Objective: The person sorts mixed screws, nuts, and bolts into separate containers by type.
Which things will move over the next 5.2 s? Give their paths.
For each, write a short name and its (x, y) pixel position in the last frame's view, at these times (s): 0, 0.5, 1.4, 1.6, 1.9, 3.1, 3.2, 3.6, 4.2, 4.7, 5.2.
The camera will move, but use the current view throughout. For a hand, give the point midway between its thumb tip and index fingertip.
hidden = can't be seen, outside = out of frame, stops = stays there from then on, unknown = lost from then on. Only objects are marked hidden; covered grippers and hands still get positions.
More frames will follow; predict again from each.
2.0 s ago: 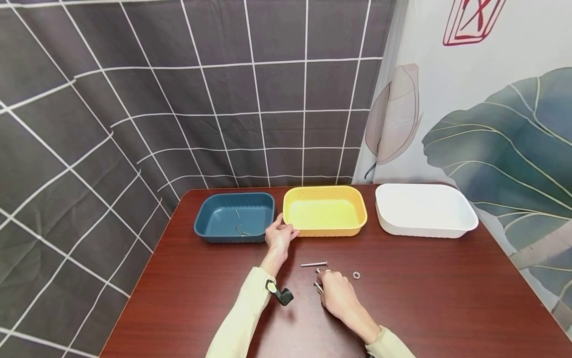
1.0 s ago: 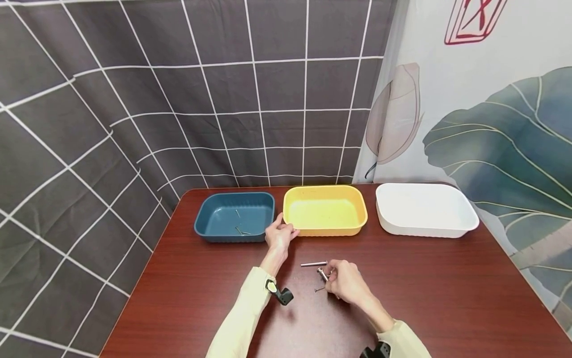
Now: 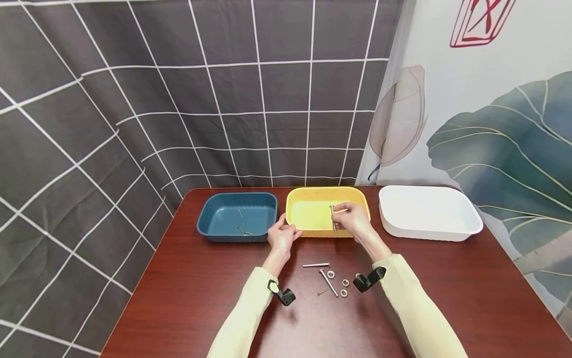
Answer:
long silver bolt: (333, 218) (311, 218) (311, 218) (311, 218) (311, 218) hidden hidden hidden hidden hidden hidden
long silver bolt: (329, 282) (329, 282) (329, 282) (329, 282) (329, 282) (329, 282) (329, 282) (329, 282) (321, 281) (322, 282) (334, 268)
right hand: (337, 215) (340, 207) (334, 241) (331, 253) (331, 263) (331, 279) (332, 277) (331, 275) (325, 280) (327, 283) (333, 261)

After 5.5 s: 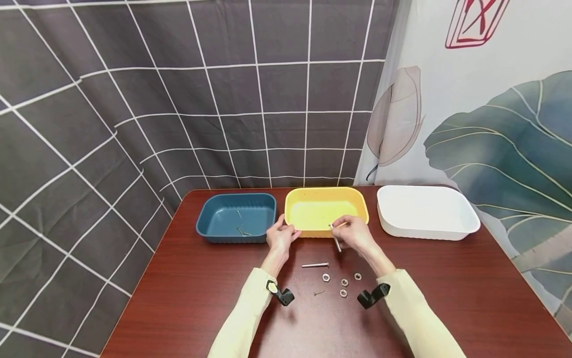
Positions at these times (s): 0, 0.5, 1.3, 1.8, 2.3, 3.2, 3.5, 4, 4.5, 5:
long silver bolt: (335, 238) (334, 217) (303, 215) stops
long silver bolt: (316, 266) (316, 266) (316, 266) (316, 266) (316, 266) (316, 266) (315, 265) (316, 261) (327, 229) (329, 216)
right hand: (338, 231) (340, 211) (336, 225) (332, 250) (330, 258) (327, 267) (328, 268) (332, 265) (341, 236) (343, 222)

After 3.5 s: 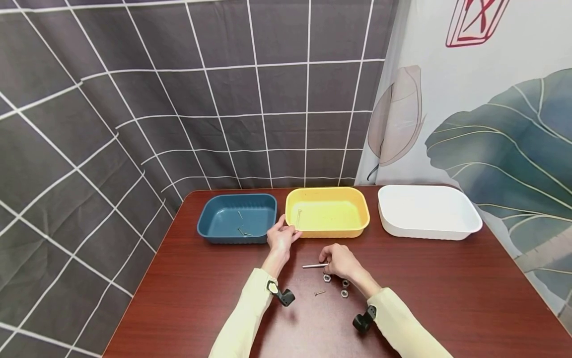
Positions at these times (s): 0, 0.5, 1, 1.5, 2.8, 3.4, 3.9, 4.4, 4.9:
long silver bolt: (316, 266) (316, 262) (327, 229) (330, 217) (306, 211) stops
left hand: (294, 223) (294, 223) (294, 223) (294, 223) (290, 227) (274, 239) (239, 243) (209, 242) (193, 229)
right hand: (328, 269) (332, 265) (342, 236) (344, 223) (342, 231) (336, 244) (332, 257) (328, 267) (327, 278)

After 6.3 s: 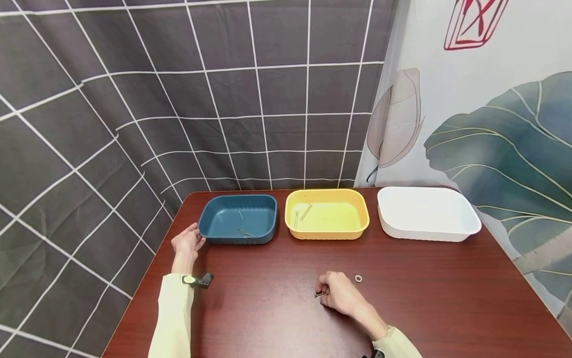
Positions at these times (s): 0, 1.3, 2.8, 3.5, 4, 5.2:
small dark screw: (318, 294) (298, 256) hidden hidden hidden hidden
left hand: (200, 229) (200, 229) (197, 231) (214, 231) (246, 235) (267, 244)
right hand: (326, 299) (303, 260) (288, 221) (317, 233) (332, 233) (417, 223)

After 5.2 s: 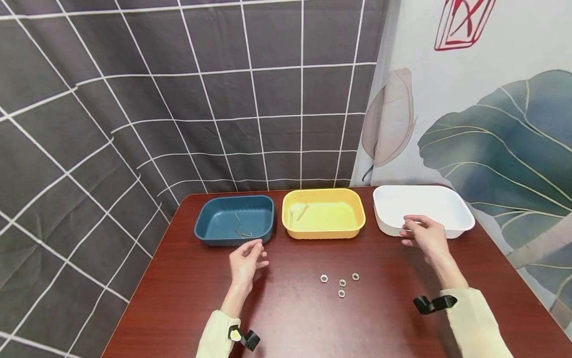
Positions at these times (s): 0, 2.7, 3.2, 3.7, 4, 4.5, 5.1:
silver hex nut: (324, 278) (327, 274) (346, 247) (380, 216) (398, 209) (392, 211) (384, 214)
left hand: (264, 244) (334, 276) (354, 250) (389, 218) (405, 211) (389, 220) (345, 262)

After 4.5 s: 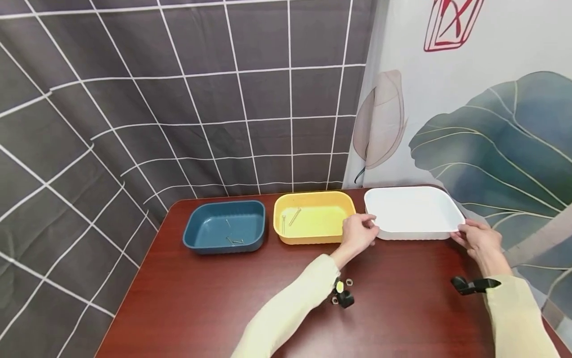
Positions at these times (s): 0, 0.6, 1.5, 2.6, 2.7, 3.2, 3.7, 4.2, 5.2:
silver hex nut: (336, 288) (336, 288) (336, 288) (336, 283) (337, 280) (351, 246) (375, 222) (385, 213) hidden
left hand: (382, 224) (338, 267) (345, 288) (344, 287) (345, 283) (362, 247) (383, 225) (394, 214) (353, 243)

